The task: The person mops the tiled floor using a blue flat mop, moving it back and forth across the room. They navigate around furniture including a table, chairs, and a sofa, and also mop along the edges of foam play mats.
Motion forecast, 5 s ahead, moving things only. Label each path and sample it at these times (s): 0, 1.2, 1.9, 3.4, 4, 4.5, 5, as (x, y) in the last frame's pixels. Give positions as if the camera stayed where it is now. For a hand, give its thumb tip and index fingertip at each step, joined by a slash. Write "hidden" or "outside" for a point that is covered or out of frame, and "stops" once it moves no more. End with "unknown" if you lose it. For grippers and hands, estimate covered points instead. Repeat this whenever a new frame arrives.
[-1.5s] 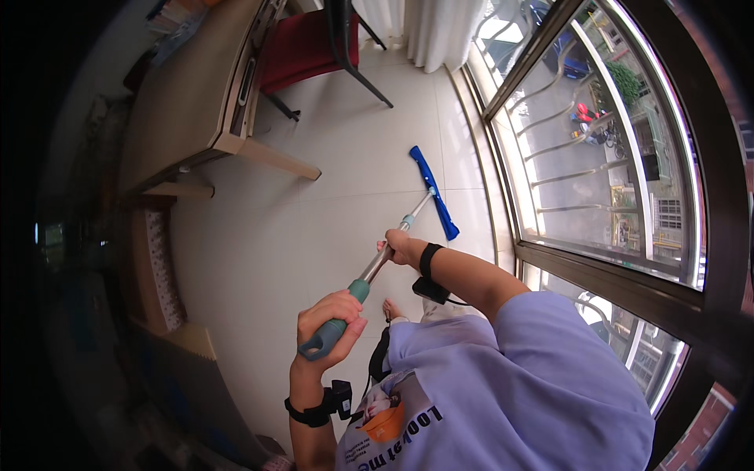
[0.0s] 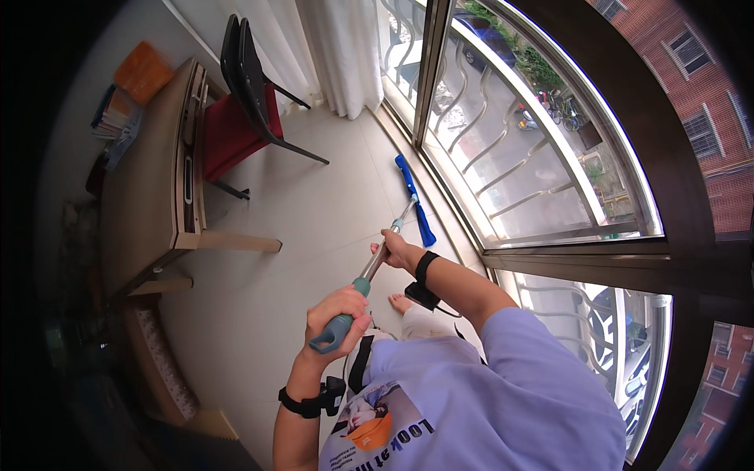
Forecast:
blue flat mop with metal handle: (397, 225) (280, 275) (353, 218) (317, 92) (306, 106) (314, 157) (313, 171)
left hand: (368, 317)/(359, 317) (276, 342)/(267, 346) (315, 276)/(304, 277) (313, 101)/(305, 100) (311, 125)/(301, 123) (291, 180)/(280, 183) (272, 191)/(263, 196)
right hand: (381, 232)/(380, 239) (289, 281)/(290, 286) (361, 224)/(359, 228) (331, 121)/(332, 124) (320, 139)/(323, 140) (329, 191)/(333, 195) (324, 198)/(324, 201)

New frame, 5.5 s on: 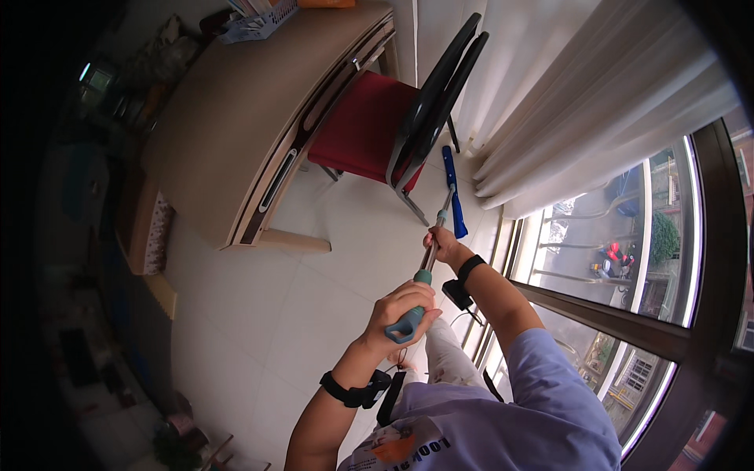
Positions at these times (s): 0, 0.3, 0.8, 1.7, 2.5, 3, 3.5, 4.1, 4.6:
blue flat mop with metal handle: (441, 219) (439, 183) (426, 198) (414, 309) (340, 334) (329, 260) (312, 237) (298, 255) (294, 310)
left hand: (437, 311)/(430, 307) (441, 251)/(433, 247) (449, 275)/(440, 273) (392, 410)/(382, 408) (314, 423)/(307, 417) (288, 327)/(277, 326) (278, 293)/(268, 292) (268, 337)/(257, 335) (254, 390)/(246, 391)
right hand: (429, 228)/(429, 230) (427, 196)/(428, 197) (416, 219)/(418, 216) (411, 299)/(411, 300) (357, 303)/(359, 306) (354, 242)/(355, 247) (335, 222)/(337, 224) (320, 259)/(326, 260) (313, 305)/(320, 307)

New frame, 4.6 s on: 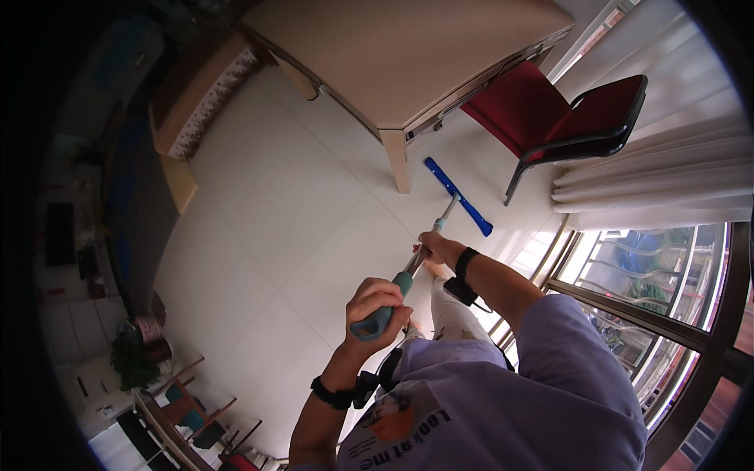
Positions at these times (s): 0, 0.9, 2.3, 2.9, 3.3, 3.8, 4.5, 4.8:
blue flat mop with metal handle: (437, 227) (427, 178) (442, 301) (480, 272) (398, 287) (298, 309) (411, 291) (452, 307)
left hand: (406, 304)/(398, 303) (428, 246)/(421, 247) (388, 383)/(380, 383) (442, 339)/(434, 341) (326, 357)/(319, 359) (224, 367)/(220, 369) (319, 358)/(317, 359) (394, 366)/(389, 368)
right hand: (420, 234)/(421, 238) (411, 198)/(411, 199) (409, 286)/(408, 285) (453, 265)/(451, 264) (386, 278)/(385, 279) (291, 297)/(286, 299) (388, 270)/(388, 273) (435, 286)/(433, 288)

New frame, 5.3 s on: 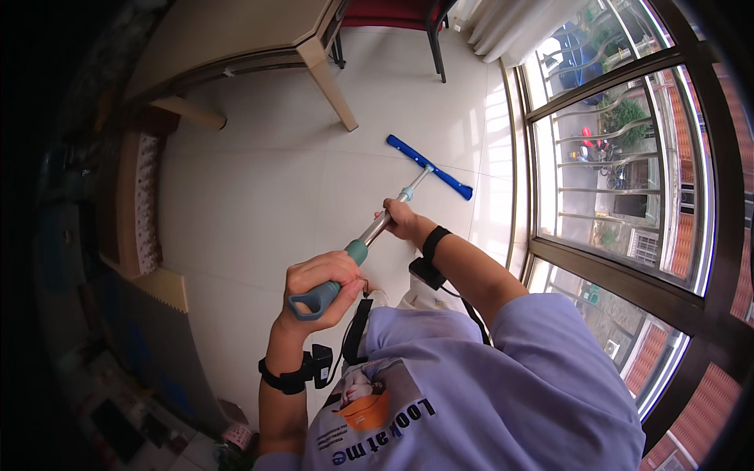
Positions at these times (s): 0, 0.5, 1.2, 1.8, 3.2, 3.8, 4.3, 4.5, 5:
blue flat mop with metal handle: (403, 198) (289, 280) (323, 267) (428, 258) (292, 282) (329, 231) (230, 220) (211, 200) (227, 151)
left hand: (357, 280)/(348, 285) (252, 381)/(244, 386) (270, 380)/(264, 381) (372, 339)/(365, 339) (244, 387)/(233, 384) (257, 303)/(253, 309) (163, 284)/(161, 291) (160, 269)/(152, 272) (175, 198)/(169, 197)
right hand: (382, 205)/(380, 208) (288, 274)/(290, 274) (311, 260)/(312, 260) (411, 244)/(411, 247) (300, 257)/(301, 258) (344, 217)/(344, 217) (261, 214)/(263, 215) (254, 189)/(255, 191) (277, 130)/(277, 137)

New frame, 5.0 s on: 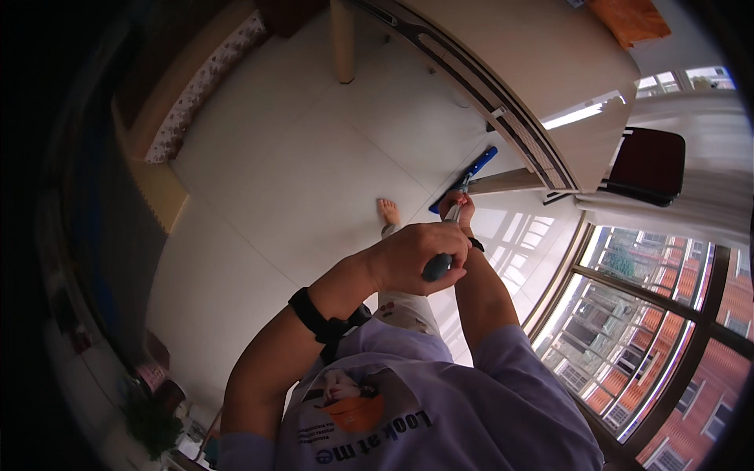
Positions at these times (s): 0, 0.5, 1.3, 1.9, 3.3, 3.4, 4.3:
blue flat mop with metal handle: (457, 205) (471, 162) (431, 173) (447, 148) (381, 138) (371, 140) (298, 233)
left hand: (454, 273)/(452, 269) (460, 200)/(465, 192) (412, 242)/(422, 226) (432, 196)/(428, 189) (351, 192)/(347, 190) (341, 206)/(337, 204) (234, 311)/(231, 311)
right hand: (467, 192)/(465, 201) (482, 154)/(483, 161) (448, 162)/(449, 171) (465, 139)/(465, 146) (396, 133)/(400, 137) (388, 142)/(392, 146) (318, 217)/(321, 220)

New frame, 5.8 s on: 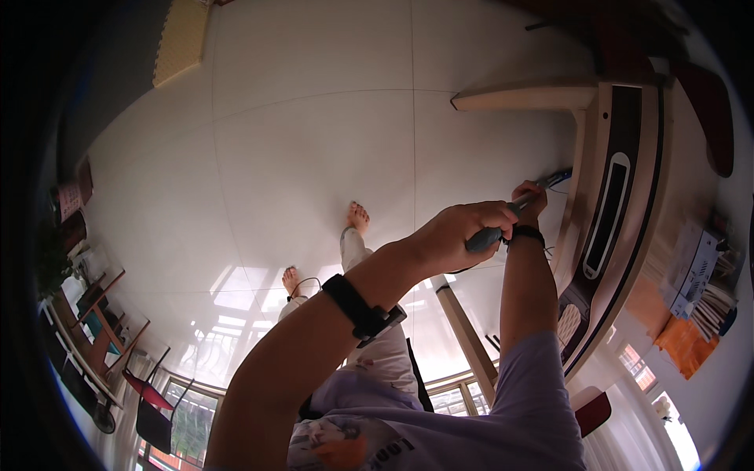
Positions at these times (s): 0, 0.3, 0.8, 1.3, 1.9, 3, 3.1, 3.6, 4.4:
blue flat mop with metal handle: (524, 200) (509, 180) (453, 216) (393, 266) (290, 308) (418, 143) (408, 112) outside outside
left hand: (496, 249)/(507, 238) (461, 247)/(472, 235) (365, 325)/(368, 309) (287, 409)/(286, 410) (190, 434)/(187, 435) outside unknown
right hand: (540, 182)/(537, 190) (519, 160)/(519, 169) (464, 185)/(467, 189) (408, 216)/(410, 214) (321, 235)/(324, 231) (382, 115)/(380, 119) (369, 104)/(368, 106) (314, 18)/(318, 24) outside/(475, 11)

